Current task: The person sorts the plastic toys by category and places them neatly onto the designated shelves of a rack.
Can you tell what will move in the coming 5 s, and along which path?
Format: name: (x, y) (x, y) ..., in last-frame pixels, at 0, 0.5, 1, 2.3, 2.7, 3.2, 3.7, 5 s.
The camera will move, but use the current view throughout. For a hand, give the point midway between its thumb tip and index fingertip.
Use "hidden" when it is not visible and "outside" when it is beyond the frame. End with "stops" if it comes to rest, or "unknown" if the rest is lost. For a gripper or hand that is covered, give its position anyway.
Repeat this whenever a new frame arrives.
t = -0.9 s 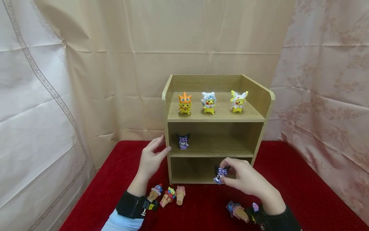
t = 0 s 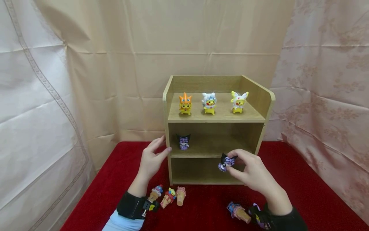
small purple Kuromi figurine with black ears: (227, 162) (227, 154) (222, 145) (213, 140) (210, 140) (208, 140) stops
right hand: (227, 164) (228, 155) (222, 144) (213, 139) (210, 139) (207, 139) stops

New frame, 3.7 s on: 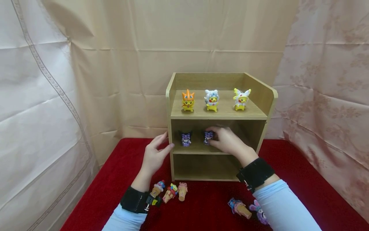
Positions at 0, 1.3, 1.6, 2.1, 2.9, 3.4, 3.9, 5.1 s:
right hand: (208, 136) (209, 137) (210, 136) (217, 137) (229, 149) (234, 161) (239, 179) (254, 208)

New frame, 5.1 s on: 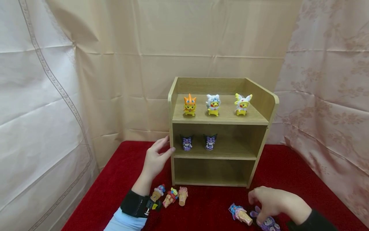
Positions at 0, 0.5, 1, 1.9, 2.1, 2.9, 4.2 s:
purple bunny-eared figurine: (266, 222) (266, 221) (266, 221) (265, 220) (262, 215) (247, 187) (241, 152)
right hand: (255, 213) (259, 219) (259, 219) (257, 218) (254, 214) (241, 186) (237, 152)

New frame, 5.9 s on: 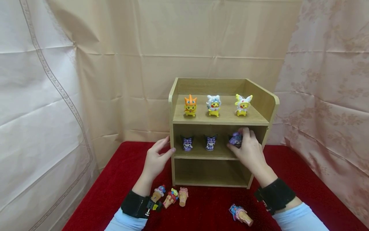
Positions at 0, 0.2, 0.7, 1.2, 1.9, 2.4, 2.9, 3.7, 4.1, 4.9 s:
right hand: (234, 139) (234, 140) (236, 141) (236, 143) (237, 143) (239, 142) (241, 142) (239, 155) (237, 164) (234, 189)

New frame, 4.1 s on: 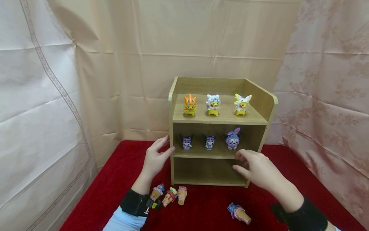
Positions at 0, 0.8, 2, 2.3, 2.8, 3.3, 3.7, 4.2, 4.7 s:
ice cream cone toy with blue and pink top: (239, 213) (239, 213) (239, 213) (236, 211) (235, 210) (232, 200) (229, 194) (222, 186) (217, 179)
right hand: (235, 163) (233, 188) (232, 212) (233, 212) (231, 209) (227, 198) (224, 192) (220, 183) (214, 179)

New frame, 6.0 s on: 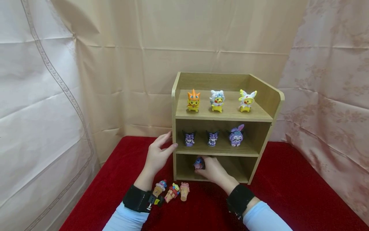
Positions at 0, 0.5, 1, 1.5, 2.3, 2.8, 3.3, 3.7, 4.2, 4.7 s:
ice cream cone toy with blue and pink top: (199, 165) (193, 165) (188, 164) stops
left hand: (175, 138) (175, 138) (175, 138) (175, 138) (175, 138) (175, 138) (175, 138) (175, 140) (170, 148) (165, 150)
right hand: (196, 164) (190, 163) (186, 160) (185, 161) (185, 163) (189, 163) (205, 170) (237, 153) (278, 136) (276, 134)

